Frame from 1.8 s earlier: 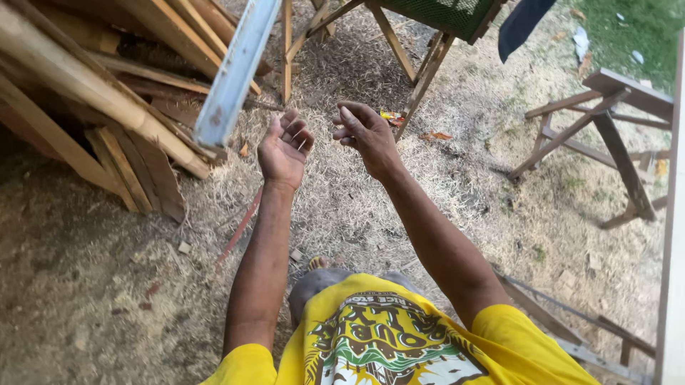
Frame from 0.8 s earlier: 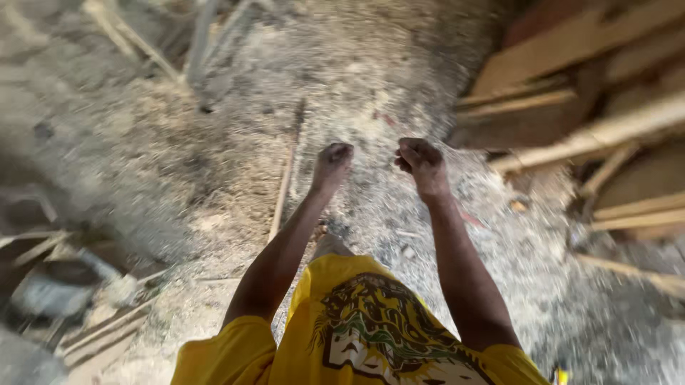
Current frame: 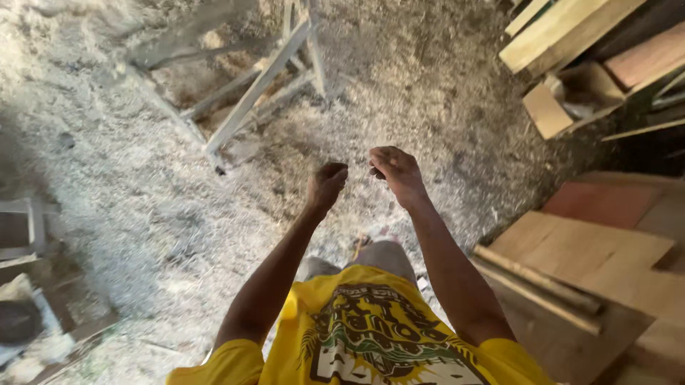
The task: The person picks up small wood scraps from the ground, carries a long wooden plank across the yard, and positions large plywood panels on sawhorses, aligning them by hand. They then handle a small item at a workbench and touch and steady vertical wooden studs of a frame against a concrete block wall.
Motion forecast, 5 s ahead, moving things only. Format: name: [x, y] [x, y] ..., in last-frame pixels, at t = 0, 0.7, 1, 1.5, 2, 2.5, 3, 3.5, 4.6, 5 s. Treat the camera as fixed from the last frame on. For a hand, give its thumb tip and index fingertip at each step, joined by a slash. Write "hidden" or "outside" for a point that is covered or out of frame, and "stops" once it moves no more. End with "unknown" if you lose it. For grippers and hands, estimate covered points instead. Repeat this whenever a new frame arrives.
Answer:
left hand: [345, 170]/[347, 167] outside outside outside outside outside outside outside outside outside
right hand: [377, 155]/[374, 151] outside outside outside outside outside outside outside outside outside

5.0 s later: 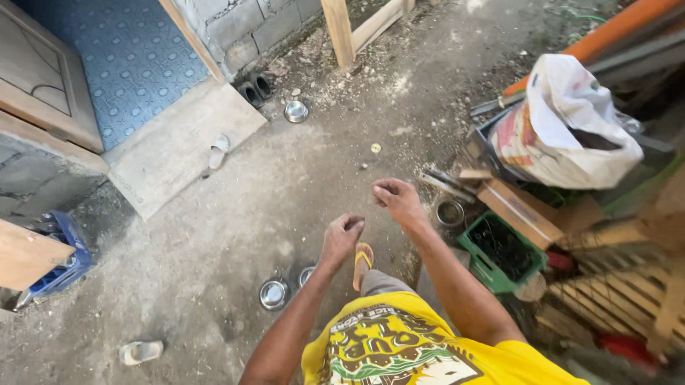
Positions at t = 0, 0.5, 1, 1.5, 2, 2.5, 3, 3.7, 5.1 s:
left hand: [360, 223]/[360, 219] [376, 109]/[377, 109] [423, 10]/[425, 12] outside outside outside outside outside outside
right hand: [377, 188]/[374, 185] [402, 99]/[395, 90] [453, 9]/[449, 10] outside outside outside outside outside outside

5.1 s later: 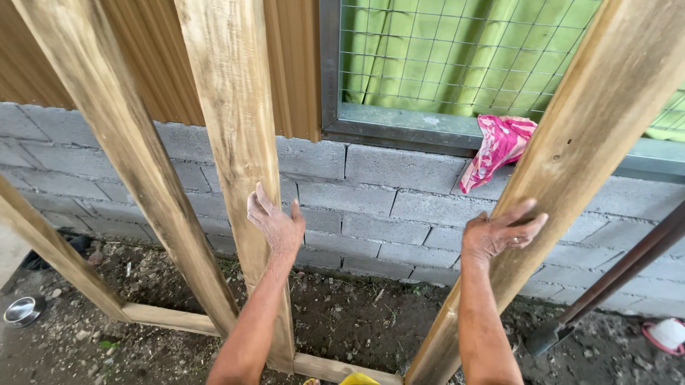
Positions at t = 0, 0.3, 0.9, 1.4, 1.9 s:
left hand: [296, 202]/[256, 183] [296, 182]/[253, 160] [282, 191]/[252, 161] [275, 196]/[246, 168] [278, 192]/[248, 163]
right hand: [488, 215]/[532, 204] [494, 220]/[548, 209] [496, 228]/[556, 214] [501, 235]/[562, 225] [498, 229]/[557, 220]

